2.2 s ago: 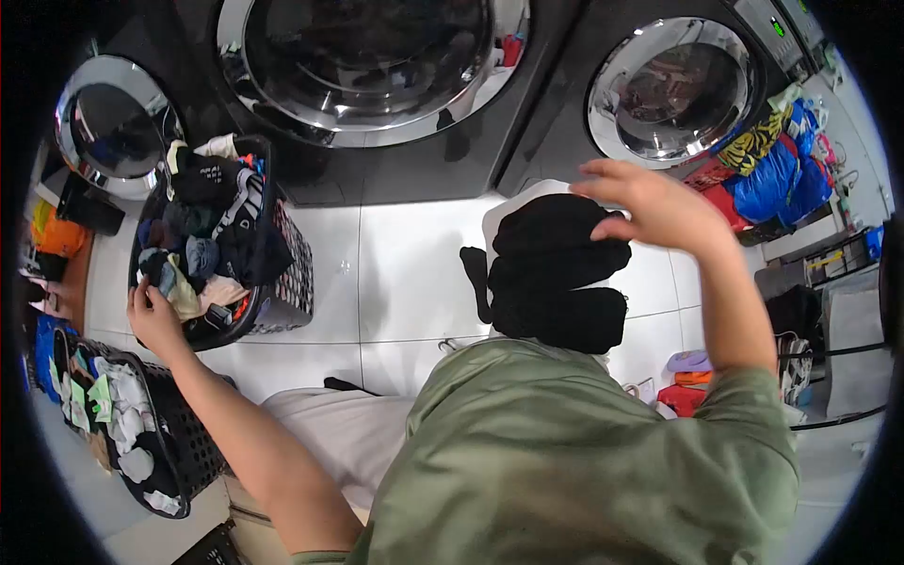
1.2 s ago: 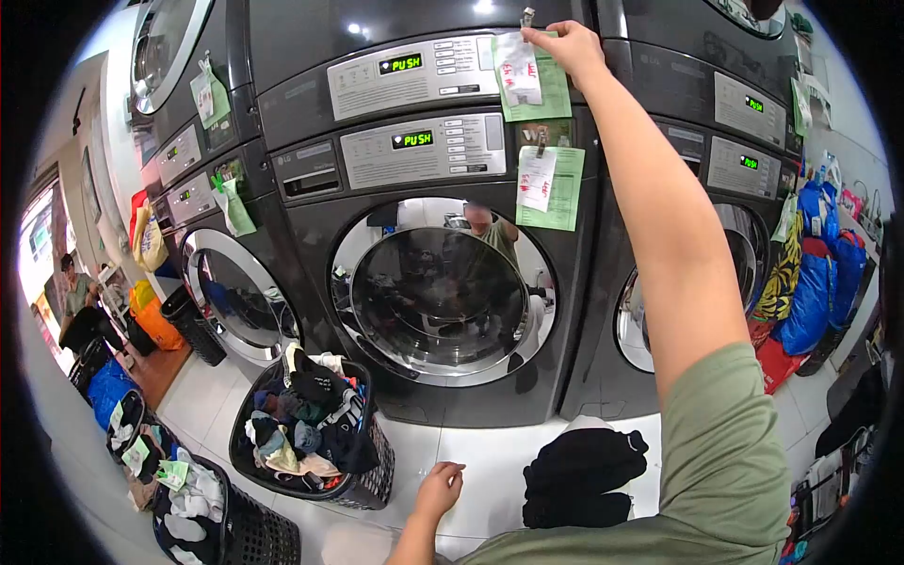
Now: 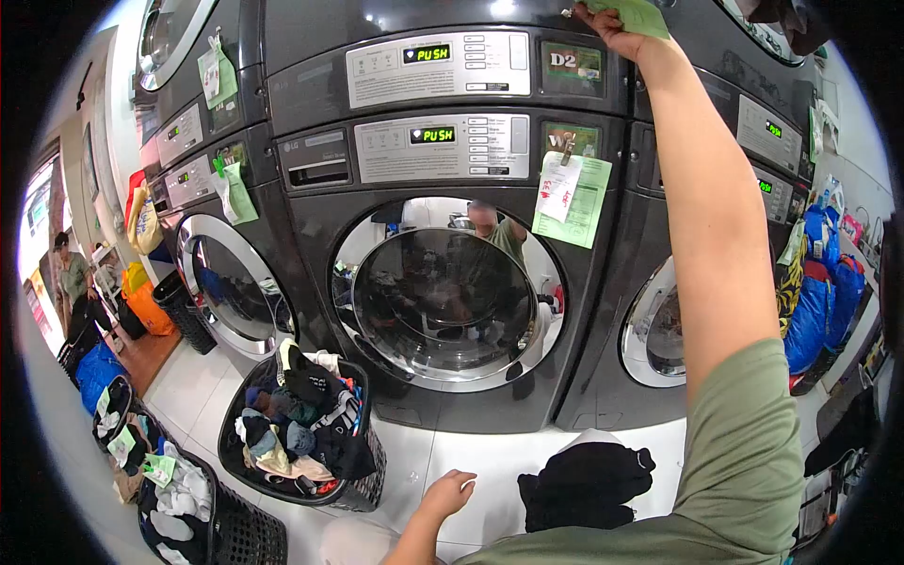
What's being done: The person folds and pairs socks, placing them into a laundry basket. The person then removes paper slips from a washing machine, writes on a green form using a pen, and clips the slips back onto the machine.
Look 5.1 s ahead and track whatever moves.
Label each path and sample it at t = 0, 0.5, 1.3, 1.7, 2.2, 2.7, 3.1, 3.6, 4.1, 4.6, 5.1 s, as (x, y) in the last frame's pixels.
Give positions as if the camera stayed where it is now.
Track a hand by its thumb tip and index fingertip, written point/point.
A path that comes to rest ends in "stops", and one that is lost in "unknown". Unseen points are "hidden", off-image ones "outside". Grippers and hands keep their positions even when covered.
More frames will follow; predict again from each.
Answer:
clipped green form and white slips: (633, 16) (642, 23) (642, 42) (682, 238) (635, 496) (631, 504) (632, 501) (621, 505) (608, 503) stops
black pen: hidden hidden hidden hidden outside outside outside (714, 500) (667, 506) (668, 508) hidden
left hand: (473, 484)/(475, 477) (473, 446)/(480, 436) (568, 15)/(568, 13) (597, 65)/(591, 64) (636, 492)/(644, 469) (624, 536)/(639, 483) (625, 504)/(623, 483) (611, 507)/(611, 487) (602, 504)/(602, 484) stops
right hand: outside outside (616, 4)/(615, 0) (691, 140)/(693, 137) (719, 526)/(724, 521) outside outside (689, 495)/(681, 495) (622, 509)/(627, 505) (630, 516)/(635, 514) unknown

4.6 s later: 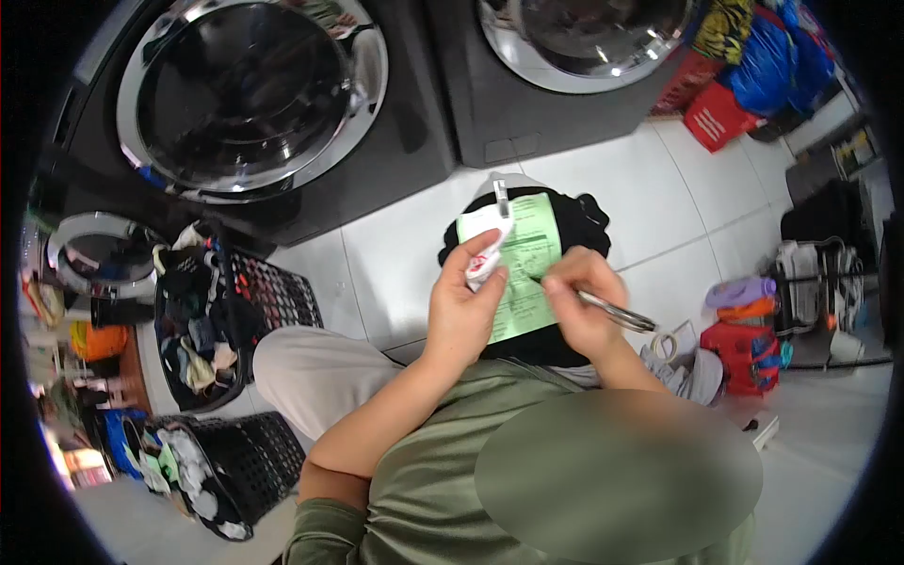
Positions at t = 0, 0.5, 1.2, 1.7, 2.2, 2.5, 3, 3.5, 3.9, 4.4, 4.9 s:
black pen: (596, 304) hidden hidden hidden (586, 283) (560, 285) (565, 287) stops
right hand: (555, 288)/(562, 284) outside outside outside (586, 235)/(563, 257) (532, 265)/(539, 250) (531, 279)/(539, 273) stops

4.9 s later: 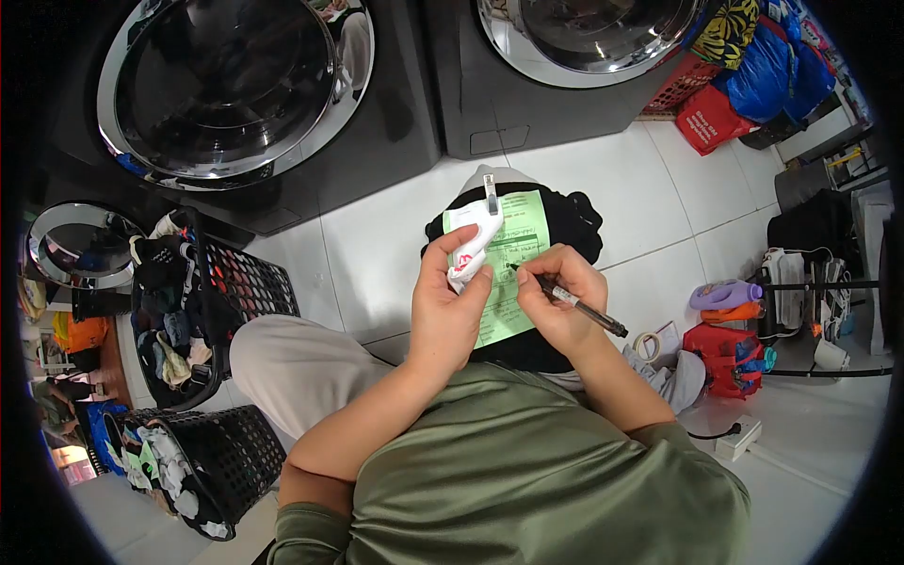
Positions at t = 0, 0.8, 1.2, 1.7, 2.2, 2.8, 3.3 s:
right hand: (524, 278)/(531, 274) (528, 289)/(532, 278) (532, 287)/(534, 276) (537, 291)/(540, 284) (533, 291)/(537, 285) (534, 291)/(540, 286) (529, 285)/(533, 275)

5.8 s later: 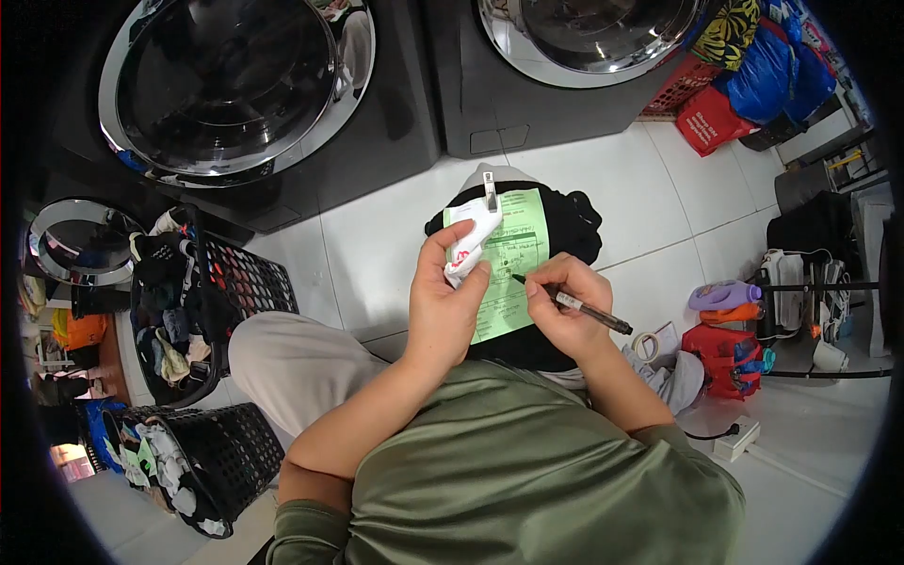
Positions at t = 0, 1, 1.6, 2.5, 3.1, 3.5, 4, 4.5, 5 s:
clipped green form and white slips: (497, 261) (497, 262) (498, 261) (503, 264) (504, 264) (502, 264) (487, 254) (307, 244) (416, 298)
black pen: (572, 304) (570, 301) (580, 300) (585, 293) (591, 295) (571, 297) (637, 285) (583, 300) (546, 263)
left hand: (489, 264)/(472, 227) (488, 264)/(473, 226) (489, 264)/(472, 227) (494, 270)/(477, 229) (492, 271)/(475, 229) (492, 270)/(475, 228) (450, 256)/(421, 212) (281, 252)/(259, 226) (379, 400)/(329, 314)
right hand: (529, 285)/(536, 282) (526, 284)/(532, 279) (535, 283)/(542, 280) (545, 269)/(552, 261) (554, 266)/(563, 263) (533, 274)/(541, 265) (618, 250)/(615, 230) (533, 325)/(551, 289) (473, 257)/(494, 221)

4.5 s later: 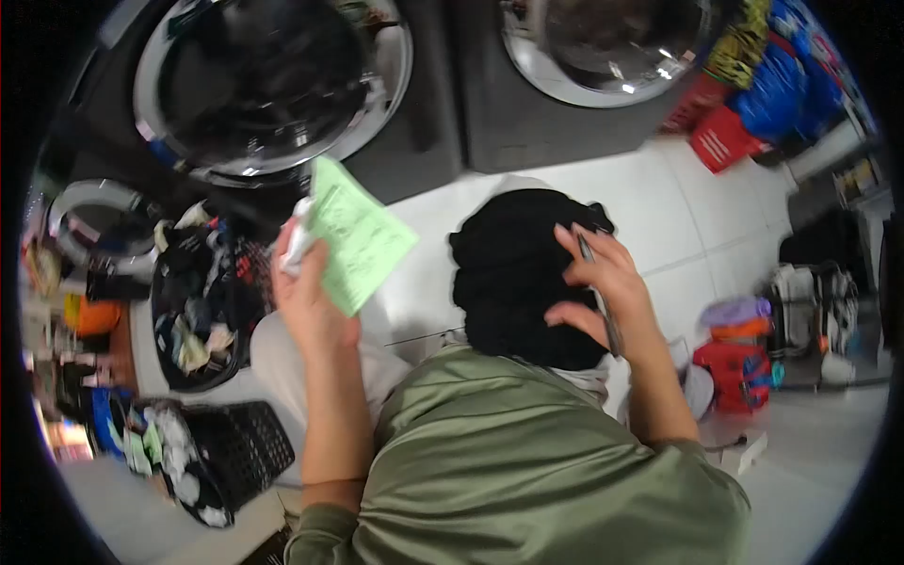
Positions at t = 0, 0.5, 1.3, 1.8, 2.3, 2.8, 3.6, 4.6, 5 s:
clipped green form and white slips: (346, 236) (451, 284) (495, 192) (499, 179) (509, 181) (508, 181) (511, 175) stops
black pen: (599, 297) (567, 257) (530, 175) (537, 164) (548, 167) (547, 170) (550, 164) (552, 165) (560, 167)
rolled denim-blue socks: (196, 314) (196, 314) (171, 315) (225, 333) stops
dark teal socks: hidden (179, 289) (179, 289) (179, 289) (203, 303) (224, 303) stops
black patterned socks with yellow trim: hidden (177, 248) (177, 248) (177, 248) (177, 248) (170, 255) (184, 239) (207, 242) (207, 242)
left hand: (322, 241)/(300, 216) (411, 376)/(374, 290) (181, 327)/(160, 312) (173, 297)/(159, 295) (189, 306)/(182, 299) (192, 285)/(186, 272) (201, 251)/(202, 239) (156, 286)/(152, 283) (164, 299)/(146, 295)
right hand: (552, 319)/(570, 285) (502, 251)/(521, 220) (487, 181)/(502, 158) (493, 169)/(507, 153) (505, 166)/(518, 149) (509, 164)/(521, 147) (509, 161)/(520, 143) (513, 162)/(520, 142) (514, 166)/(520, 146)

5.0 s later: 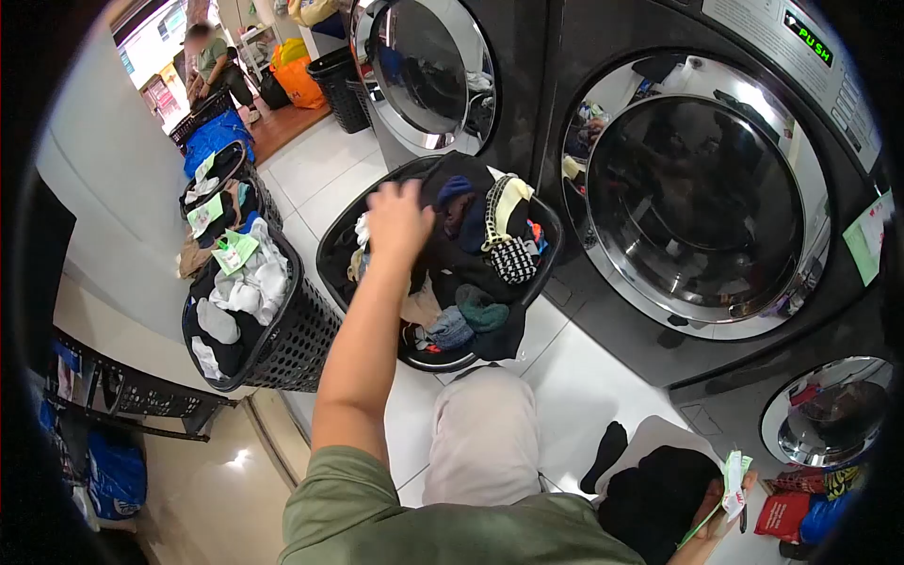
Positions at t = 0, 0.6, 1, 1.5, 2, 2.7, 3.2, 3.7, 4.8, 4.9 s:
clipped green form and white slips: (726, 490) (725, 488) (730, 493) (730, 489) (735, 491) (704, 489) (722, 482) (728, 479) (707, 504) (699, 517)
black pen: (743, 513) (743, 510) (745, 516) (744, 517) (743, 514) (740, 511) (741, 518) (742, 511) (729, 539) (710, 553)
light blue and black socks: hidden (463, 239) (463, 264) (463, 264) (463, 264) (463, 264) (463, 264) (463, 264) hidden hidden
pale yellow socks: (389, 275) (389, 275) (377, 244) (456, 241) (444, 249) stops
white dotted sock ball: (363, 227) (363, 227) (390, 218) (421, 209) (413, 209) stops
small gray sock bundle: hidden (360, 267) (360, 267) (360, 267) (360, 267) (377, 260) (372, 258) (376, 256) (468, 341) (468, 341)
left hand: (426, 217)/(413, 186) (469, 243)/(459, 227) (364, 230)/(361, 214) (452, 254)/(452, 224) (438, 299)/(424, 265) (379, 260)/(371, 237) (366, 255)/(363, 249) (372, 260)/(372, 241) (673, 528)/(723, 457) (690, 527)/(724, 471)
right hand: (733, 490)/(743, 478) (735, 487)/(746, 473) (739, 486)/(750, 472) (736, 482)/(748, 468) (733, 482)/(746, 467) (725, 487)/(740, 480) (732, 492)/(742, 479) (736, 491)/(749, 467) (710, 514)/(732, 504) (700, 528)/(721, 521)

